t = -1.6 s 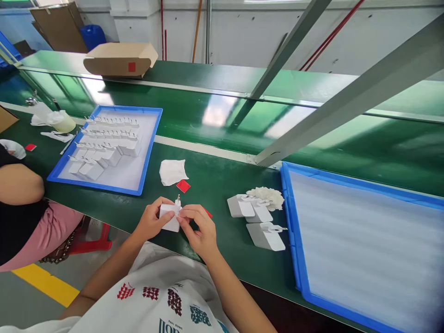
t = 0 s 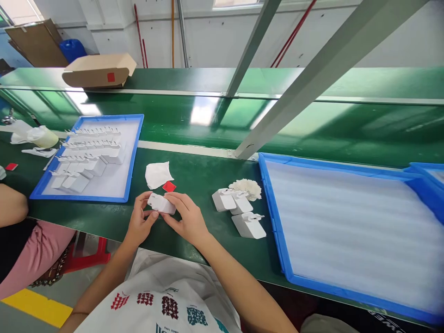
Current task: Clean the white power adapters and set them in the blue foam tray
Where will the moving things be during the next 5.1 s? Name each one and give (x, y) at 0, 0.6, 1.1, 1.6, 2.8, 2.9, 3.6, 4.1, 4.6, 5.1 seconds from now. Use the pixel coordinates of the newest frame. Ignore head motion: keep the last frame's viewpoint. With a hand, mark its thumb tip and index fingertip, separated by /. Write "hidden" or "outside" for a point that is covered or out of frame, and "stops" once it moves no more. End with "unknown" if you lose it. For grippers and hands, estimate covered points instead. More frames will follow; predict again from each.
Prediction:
white power adapter: (162, 203) (176, 195) (177, 198) (178, 207) (175, 204) (174, 203) (143, 186) (162, 218) stops
red square scraper blade: (191, 213) (191, 213) (191, 213) (191, 213) (191, 213) (191, 213) (190, 214) (197, 210) (189, 227) (181, 237)
left hand: (158, 211)/(152, 193) (182, 213)/(182, 179) (181, 218)/(184, 186) (177, 206)/(191, 201) (187, 221)/(177, 193) (187, 218)/(176, 192) (156, 195)/(148, 178) (164, 226)/(158, 213) (186, 232)/(177, 229) (174, 230)/(175, 233)
right hand: (164, 210)/(161, 197) (182, 203)/(179, 198) (182, 204)/(182, 206) (188, 203)/(186, 206) (255, 182)/(263, 178) (261, 181)/(265, 178) (183, 215)/(184, 203) (196, 202)/(195, 201) (193, 211)/(187, 220) (194, 226)/(175, 230)

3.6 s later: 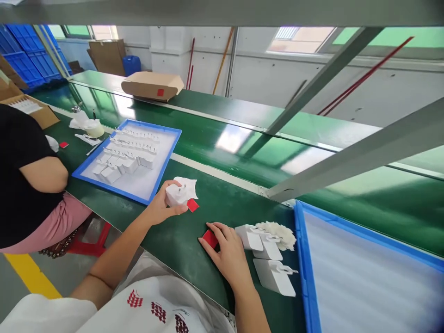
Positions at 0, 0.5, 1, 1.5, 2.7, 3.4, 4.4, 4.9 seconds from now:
white power adapter: (178, 195) (183, 231) (189, 231) (189, 231) (185, 229) (187, 232) stops
red square scraper blade: (210, 239) (224, 237) (218, 253) (205, 260) (197, 233) (197, 235) (198, 234) (204, 245)
left hand: (188, 208)/(181, 189) (182, 241)/(179, 225) (210, 256)/(200, 249) (197, 250)/(197, 252) (188, 237)/(188, 225) (189, 241)/(191, 229) stops
right hand: (202, 237)/(206, 225) (225, 229)/(221, 227) (225, 238)/(214, 245) (223, 253)/(198, 249) (199, 231)/(194, 231) (200, 234)/(196, 238) (198, 226)/(197, 235) (205, 239)/(203, 248)

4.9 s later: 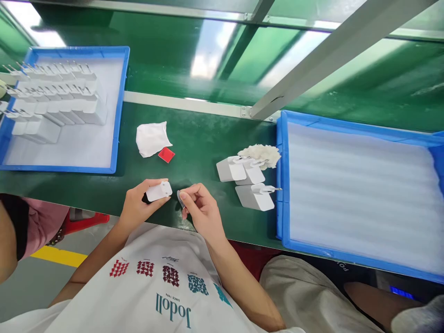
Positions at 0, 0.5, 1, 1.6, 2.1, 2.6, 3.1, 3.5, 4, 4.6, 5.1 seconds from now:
white power adapter: (159, 191) (158, 192) (160, 191) (160, 191) (156, 194) (88, 159) (47, 130) (53, 131) (60, 132) stops
white power adapter: (231, 169) (231, 169) (231, 169) (231, 169) (231, 169) (231, 169) (231, 169) (233, 167) (196, 182) (168, 181) (168, 187)
red square scraper blade: (180, 198) (170, 186) (182, 200) (171, 188) (191, 196) (189, 192) (179, 191) (187, 188) stops
left hand: (168, 195)/(165, 184) (166, 195)/(165, 184) (168, 195)/(166, 183) (167, 195)/(166, 183) (160, 200)/(160, 187) (96, 158)/(80, 148) (59, 125)/(38, 114) (97, 135)/(70, 108) (183, 195)/(183, 168) (169, 187)/(173, 165) (172, 193)/(173, 168)
right hand: (180, 192)/(181, 199) (166, 174)/(169, 180) (182, 195)/(180, 199) (171, 184)/(171, 189) (195, 190)/(191, 188) (185, 199)/(188, 188) (183, 195)/(182, 186) (237, 175)/(250, 148) (195, 192)/(191, 162) (174, 176)/(171, 173) (176, 179)/(177, 182)

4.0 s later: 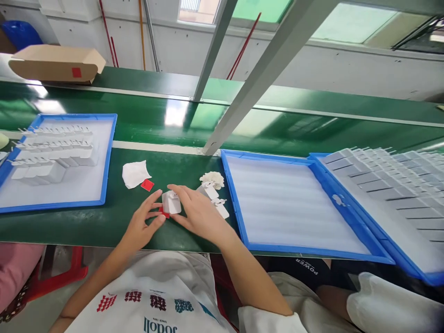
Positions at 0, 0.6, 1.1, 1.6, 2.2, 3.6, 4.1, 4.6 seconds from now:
white power adapter: (171, 203) (150, 205) (150, 209) (150, 213) (150, 220) (149, 212) (151, 215) (151, 216)
left hand: (162, 214)/(161, 194) (152, 209)/(154, 193) (154, 213)/(154, 195) (153, 213)/(156, 204) (147, 209)/(154, 214) (149, 207)/(149, 204) (152, 208)/(152, 208) (152, 208)/(152, 209)
right hand: (171, 210)/(165, 187) (154, 198)/(152, 196) (156, 201)/(156, 203) (156, 203)/(156, 204) (157, 207)/(157, 212) (200, 178)/(197, 165) (194, 166)/(192, 163) (179, 165)/(179, 151)

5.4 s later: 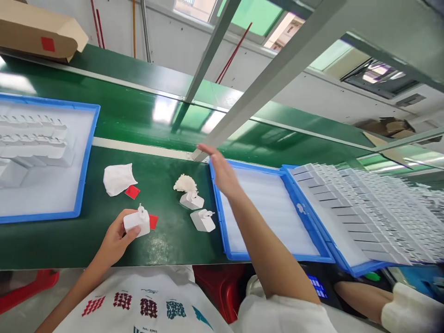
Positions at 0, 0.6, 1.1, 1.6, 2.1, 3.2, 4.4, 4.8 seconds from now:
white power adapter: (137, 222) (142, 230) (144, 228) (143, 229) (145, 242) (129, 225) (128, 234) (135, 233)
left hand: (140, 224)/(140, 217) (140, 239)/(138, 202) (135, 236)/(146, 209) (140, 241)/(141, 209) (135, 233)/(152, 222) (116, 214)/(133, 205) (137, 242)/(135, 218) (143, 237)/(140, 224)
right hand: (211, 157)/(198, 147) (144, 241)/(149, 229) (146, 240)/(144, 238) (151, 237)/(151, 240) (155, 236)/(152, 236) (195, 173)/(196, 179) (148, 223)/(150, 214) (155, 224)/(150, 219)

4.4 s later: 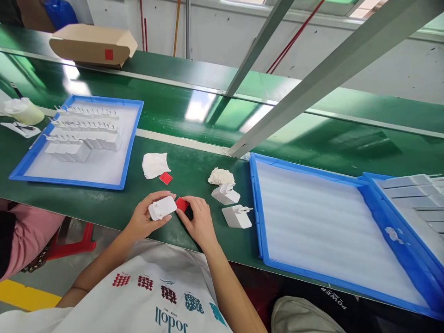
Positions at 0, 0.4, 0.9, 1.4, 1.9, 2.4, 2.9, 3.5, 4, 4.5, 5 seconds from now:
white power adapter: (162, 208) (167, 212) (161, 214) (162, 214) (161, 213) (159, 216) (141, 189) (80, 151) (84, 154) (89, 157) (89, 157)
white power adapter: (225, 195) (225, 195) (225, 195) (225, 195) (225, 195) (225, 195) (225, 195) (225, 195) (223, 196) (184, 199) (164, 192)
red square scraper blade: (182, 203) (182, 205) (176, 210) (173, 194) (187, 200) (186, 202) (183, 203) (178, 200) (183, 202) stops
left hand: (170, 216)/(170, 196) (173, 217)/(171, 205) (168, 218)/(168, 205) (169, 218)/(170, 206) (166, 216)/(169, 199) (146, 224)/(166, 203) (138, 194)/(135, 184) (92, 152)/(81, 147) (108, 159)/(100, 156) (173, 213)/(173, 189) (172, 198)/(172, 180)
right hand: (178, 207)/(181, 199) (187, 206)/(182, 201) (177, 207)/(175, 208) (175, 193)/(173, 198) (188, 195)/(188, 199) (187, 198)/(186, 200) (184, 201)/(182, 201) (177, 202)/(179, 198) (228, 194)/(225, 180) (176, 203)/(179, 184) (174, 196)/(168, 186)

